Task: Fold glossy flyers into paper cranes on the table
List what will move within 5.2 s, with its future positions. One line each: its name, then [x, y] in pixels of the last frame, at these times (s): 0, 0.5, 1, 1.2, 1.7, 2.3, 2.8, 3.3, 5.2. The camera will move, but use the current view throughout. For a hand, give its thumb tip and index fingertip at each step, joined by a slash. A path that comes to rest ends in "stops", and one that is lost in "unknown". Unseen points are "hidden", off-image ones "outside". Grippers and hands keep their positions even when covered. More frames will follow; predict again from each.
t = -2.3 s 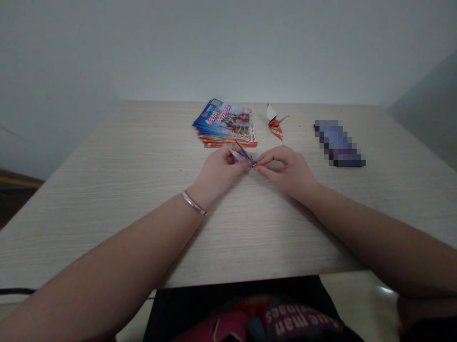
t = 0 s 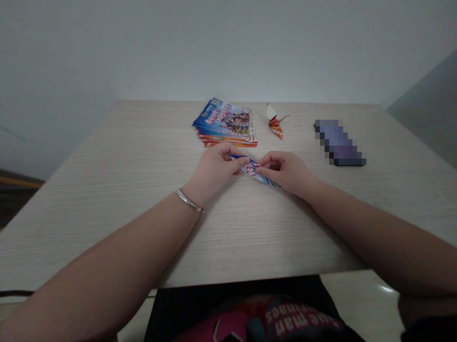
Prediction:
blue folded paper flyer: [252, 169] [256, 168] [251, 172] [250, 173] [244, 170] [252, 180] [252, 178] [252, 177] [257, 176]
left hand: [249, 160]/[244, 160] [237, 156]/[238, 161] [246, 170]/[242, 176] [246, 172]/[242, 176] [238, 168]/[237, 171] [246, 175]/[243, 162] [247, 171]/[244, 167] [249, 173]/[246, 166] unknown
right hand: [253, 172]/[258, 172] [259, 168]/[262, 169] [256, 174]/[259, 175] [259, 175]/[262, 177] [273, 176]/[270, 175] [258, 180]/[254, 178] [256, 178]/[248, 172] [254, 184]/[252, 173] [268, 181]/[257, 179]

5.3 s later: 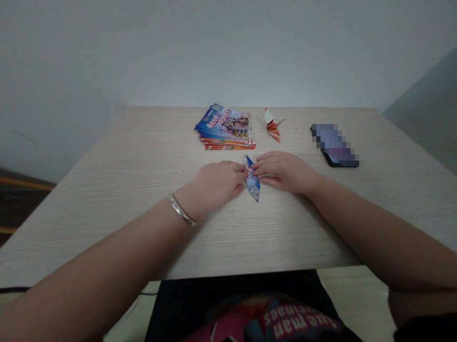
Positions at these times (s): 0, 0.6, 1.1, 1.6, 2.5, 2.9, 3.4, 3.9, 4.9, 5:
right hand: [260, 181]/[252, 179] [258, 181]/[253, 180] [258, 178]/[257, 177] [257, 179]/[254, 178] [250, 177]/[255, 178] [252, 173]/[252, 173] [251, 176]/[251, 173] [252, 175]/[254, 175] [250, 171]/[253, 172] [249, 171]/[252, 172]

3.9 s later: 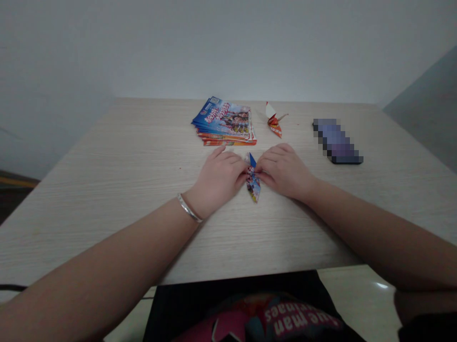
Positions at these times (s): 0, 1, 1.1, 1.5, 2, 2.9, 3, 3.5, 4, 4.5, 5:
left hand: [247, 174]/[246, 175] [248, 172]/[241, 178] [247, 173]/[242, 175] [247, 174]/[247, 171] [247, 174]/[250, 162] [248, 175]/[248, 169] stops
right hand: [256, 173]/[258, 173] [253, 169]/[256, 170] [253, 169]/[255, 170] [253, 168]/[254, 163] [255, 169]/[253, 166] [254, 166]/[260, 169] [254, 166]/[260, 168] [253, 166]/[252, 164] stops

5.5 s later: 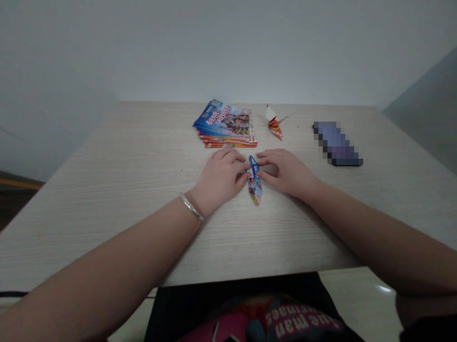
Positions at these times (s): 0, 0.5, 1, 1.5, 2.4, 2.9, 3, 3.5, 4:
blue folded paper flyer: [254, 179] [257, 176] [252, 179] [252, 179] [251, 172] [250, 165] stops
left hand: [249, 174]/[250, 169] [250, 172]/[249, 167] [244, 175]/[244, 168] [248, 186]/[245, 179] [247, 183]/[244, 176] [249, 176]/[244, 175] [249, 175]/[245, 175] [247, 174]/[244, 179] [246, 171]/[241, 177]
right hand: [258, 173]/[256, 168] [260, 171]/[247, 160] [260, 179]/[249, 178] [258, 178]/[249, 178] [260, 176]/[257, 176] stops

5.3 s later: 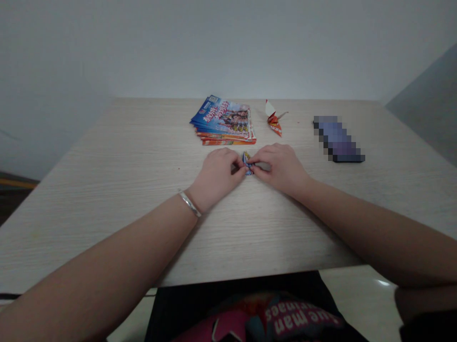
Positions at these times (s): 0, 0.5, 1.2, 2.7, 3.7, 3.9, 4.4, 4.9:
blue folded paper flyer: [248, 163] [248, 165] [250, 166] [249, 168] [253, 171] stops
right hand: [252, 168]/[249, 164] [251, 168]/[248, 166] [251, 168]/[249, 162] [255, 174]/[254, 170] [261, 168]/[261, 171] [260, 170]/[258, 168] [260, 172]/[257, 170] [259, 173]/[258, 173]

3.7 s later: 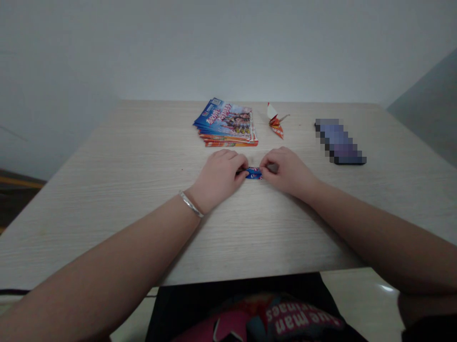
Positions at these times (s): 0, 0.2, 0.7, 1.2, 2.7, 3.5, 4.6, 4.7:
blue folded paper flyer: [253, 173] [253, 173] [253, 174] [252, 174] [251, 163] [256, 163] [254, 168] [255, 170]
left hand: [246, 173]/[245, 170] [246, 173]/[248, 168] [245, 173]/[248, 173] [246, 174]/[249, 169] [249, 165]/[241, 158] [252, 173]/[251, 176] [253, 172]/[248, 179] [254, 174]/[248, 181]
right hand: [261, 170]/[261, 173] [260, 172]/[258, 170] [260, 174]/[257, 172] [259, 176]/[258, 175] [250, 171]/[252, 163] [250, 171]/[256, 169] [253, 168]/[260, 169] [252, 166]/[259, 169]

